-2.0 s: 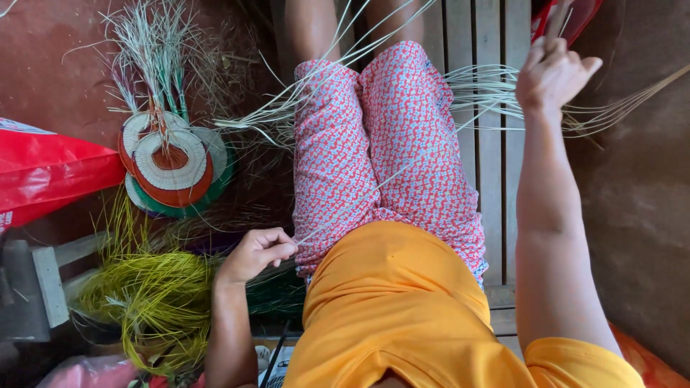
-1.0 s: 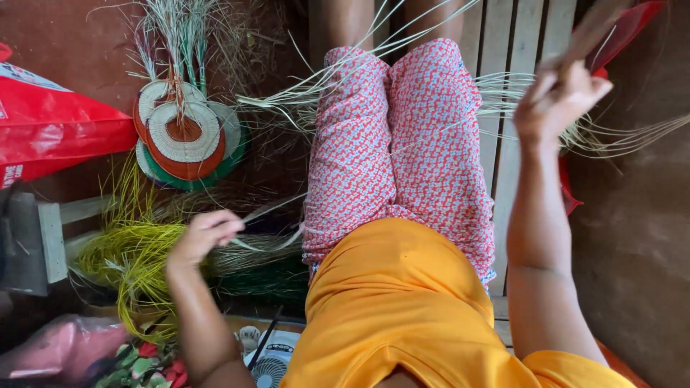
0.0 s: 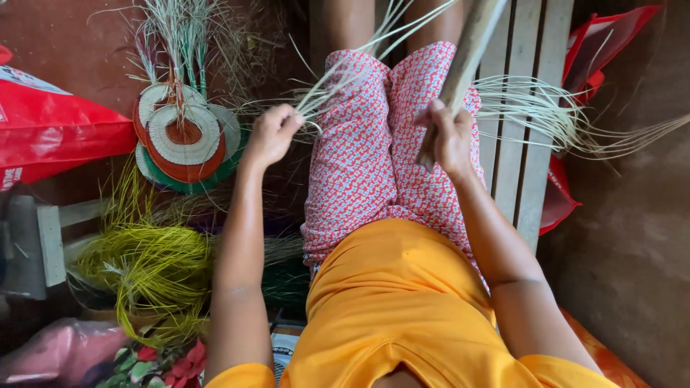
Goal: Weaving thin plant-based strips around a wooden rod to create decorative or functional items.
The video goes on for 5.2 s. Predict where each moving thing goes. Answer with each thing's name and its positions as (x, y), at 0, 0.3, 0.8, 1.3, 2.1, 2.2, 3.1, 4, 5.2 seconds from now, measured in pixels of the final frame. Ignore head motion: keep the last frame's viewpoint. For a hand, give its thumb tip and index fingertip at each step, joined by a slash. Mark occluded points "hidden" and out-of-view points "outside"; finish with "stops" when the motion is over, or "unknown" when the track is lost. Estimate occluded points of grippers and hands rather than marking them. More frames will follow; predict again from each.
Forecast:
flat wooden stick: (464, 67) (369, 56) (294, 69) (295, 80) (336, 52) (363, 42) (293, 79) (337, 53) (379, 81)
bunch of pale plant strips: (356, 59) (396, 74) (394, 70) (396, 68) (404, 63) (413, 65) (402, 70) (360, 64) (360, 64)
thin pale plant strip: hidden hidden hidden hidden hidden hidden (417, 131) (428, 114) (365, 159)
left hand: (302, 119)/(298, 123) (330, 137)/(327, 142) (338, 143)/(337, 143) (340, 156)/(340, 162) (352, 151)/(353, 157) (354, 151)/(351, 159) (339, 160)/(339, 168) (353, 151)/(357, 148) (338, 175)/(335, 174)
right hand: (440, 100)/(423, 118) (369, 117)/(364, 120) (339, 126)/(348, 128) (337, 133)/(348, 136) (356, 108)/(366, 118) (371, 93)/(380, 102) (332, 137)/(346, 140) (360, 125)/(368, 131) (391, 125)/(384, 126)

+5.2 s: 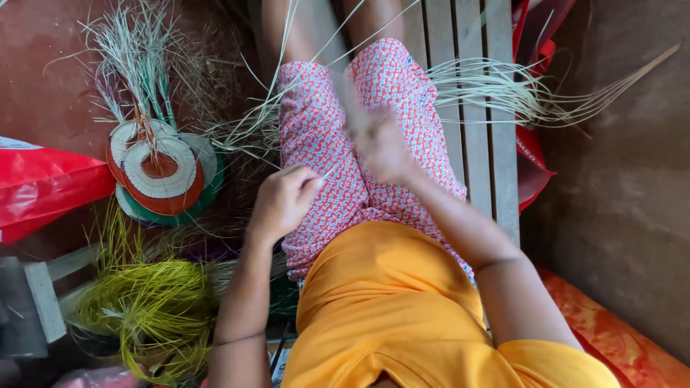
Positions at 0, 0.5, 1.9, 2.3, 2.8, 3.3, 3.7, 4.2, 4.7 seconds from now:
flat wooden stick: (343, 86) (401, 46) (289, 86) (469, 30) (268, 102) (439, 27) (341, 56) (333, 75) (386, 57)
thin pale plant strip: (340, 164) (348, 159) (401, 124) (371, 154) (388, 120) (342, 158) (442, 59) (348, 158) (372, 164)
left hand: (314, 184)/(311, 183) (282, 223)/(280, 224) (332, 178)/(333, 183) (277, 231)/(279, 230) (326, 186)/(328, 180) (213, 271)/(218, 267) (304, 168)/(296, 152) (329, 181)/(328, 180) (353, 201)/(353, 208)
right hand: (362, 127)/(355, 129) (405, 73)/(407, 77) (332, 138)/(340, 142) (456, 59)/(458, 60) (320, 144)/(328, 147) (437, 48)/(438, 54) (368, 113)/(376, 115) (354, 123)/(361, 127) (389, 95)/(394, 96)

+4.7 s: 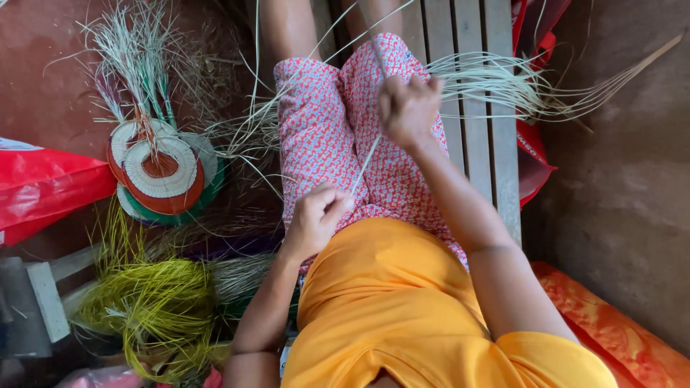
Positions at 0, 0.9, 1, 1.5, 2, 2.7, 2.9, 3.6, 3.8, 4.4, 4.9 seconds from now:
flat wooden stick: (378, 54) (399, 74) (310, 141) (486, 14) (500, 21) (347, 79) (348, 59) outside (461, 49) (282, 76) (437, 36)
bunch of pale plant strips: (293, 81) (293, 81) (293, 81) (293, 81) (293, 81) (302, 76) (366, 71) (416, 41) (405, 78) (338, 65) (368, 86)
thin pale plant strip: (367, 162) (351, 183) (329, 212) (285, 226) hidden hidden hidden hidden hidden hidden hidden
left hand: (349, 200)/(349, 207) (298, 199)/(303, 202) (319, 191)/(322, 193) (258, 248)/(259, 256) (214, 169)/(185, 162) (273, 158)/(277, 160) (317, 171)/(317, 176) (315, 149)/(307, 160) (320, 153)/(312, 169) (331, 168)/(329, 172) (315, 182)/(317, 188)
right hand: (383, 92)/(387, 93) (398, 95)/(397, 97) (331, 179)/(335, 179) (461, 52)/(459, 50) (463, 59)/(461, 64) (333, 151)/(336, 146) (323, 131)/(333, 144) outside/(568, 10) (424, 86)/(407, 113) (325, 145)/(329, 146) (433, 53)/(435, 68)

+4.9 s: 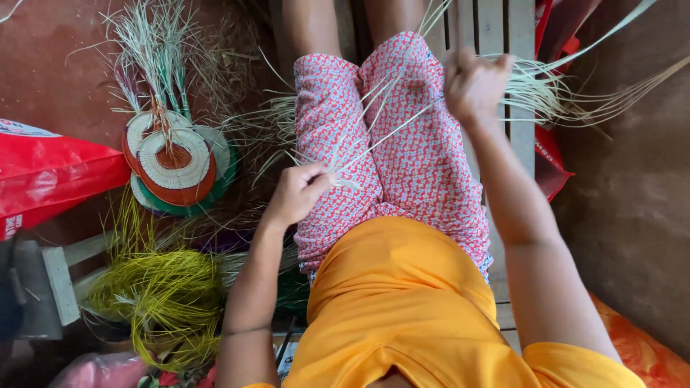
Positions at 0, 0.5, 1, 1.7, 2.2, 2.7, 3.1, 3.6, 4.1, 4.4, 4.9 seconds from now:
flat wooden stick: (461, 38) (338, 72) (421, 42) (344, 62) (464, 28) (300, 107) (368, 43) (414, 35) (311, 84) (307, 85) (541, 7)
bunch of pale plant strips: (390, 86) (389, 82) (401, 96) (363, 67) stops
thin pale plant strip: hidden hidden hidden (437, 98) (395, 141) (414, 117) (362, 166) (375, 138) (328, 209) (337, 173) (403, 117)
left hand: (332, 181)/(333, 186) (343, 167)/(338, 178) (334, 181)/(330, 192) (360, 156)/(366, 159) (344, 189)/(345, 193) (343, 177)/(345, 182) (335, 210)/(334, 217) (248, 185)/(220, 160) (345, 172)/(340, 177) (341, 177)/(336, 178) (331, 177)/(331, 179)
right hand: (457, 55)/(457, 70) (364, 142)/(364, 146) (419, 79)/(427, 89) (362, 120)/(372, 128) (455, 62)/(457, 74) (335, 159)/(345, 165) (374, 101)/(381, 105) (413, 80)/(419, 93) (340, 136)/(350, 145) (339, 139)/(349, 144) (517, 39)/(517, 41)

